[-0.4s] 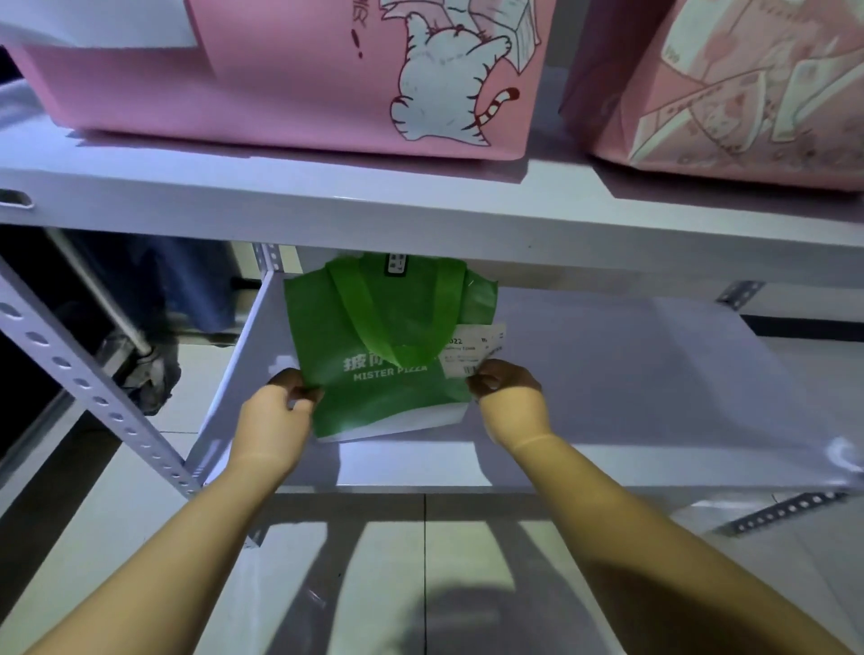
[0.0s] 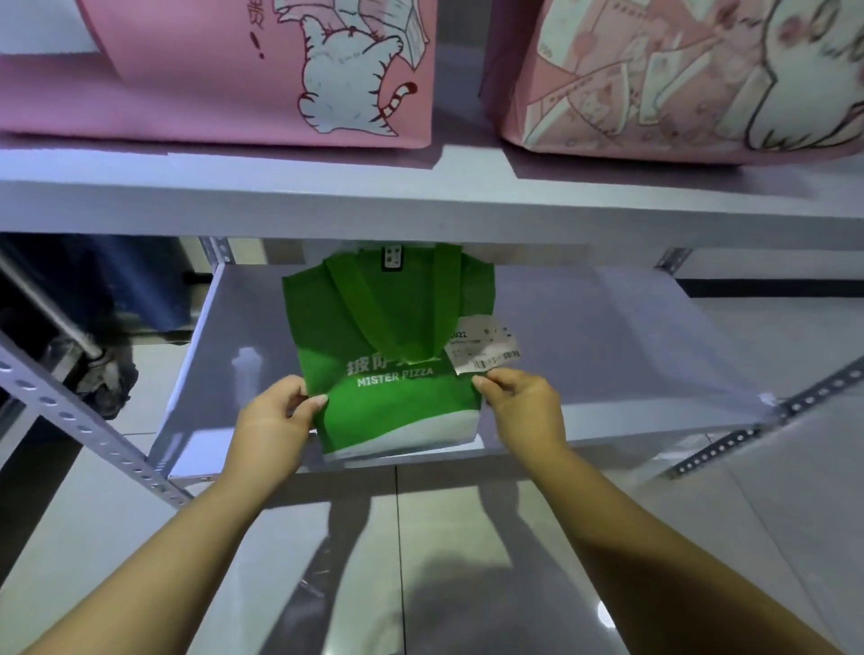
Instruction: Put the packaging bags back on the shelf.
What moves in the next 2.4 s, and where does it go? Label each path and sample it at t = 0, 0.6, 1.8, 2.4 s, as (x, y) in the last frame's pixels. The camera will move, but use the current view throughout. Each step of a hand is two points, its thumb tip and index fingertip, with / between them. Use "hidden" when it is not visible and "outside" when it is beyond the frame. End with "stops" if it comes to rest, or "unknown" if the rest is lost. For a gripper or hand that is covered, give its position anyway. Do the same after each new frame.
green Mister Pizza bag: (394, 351) (562, 475) hidden outside
left hand: (317, 400)/(312, 410) (459, 545)/(479, 558) unknown
right hand: (476, 376)/(473, 385) (672, 510)/(658, 506) outside outside

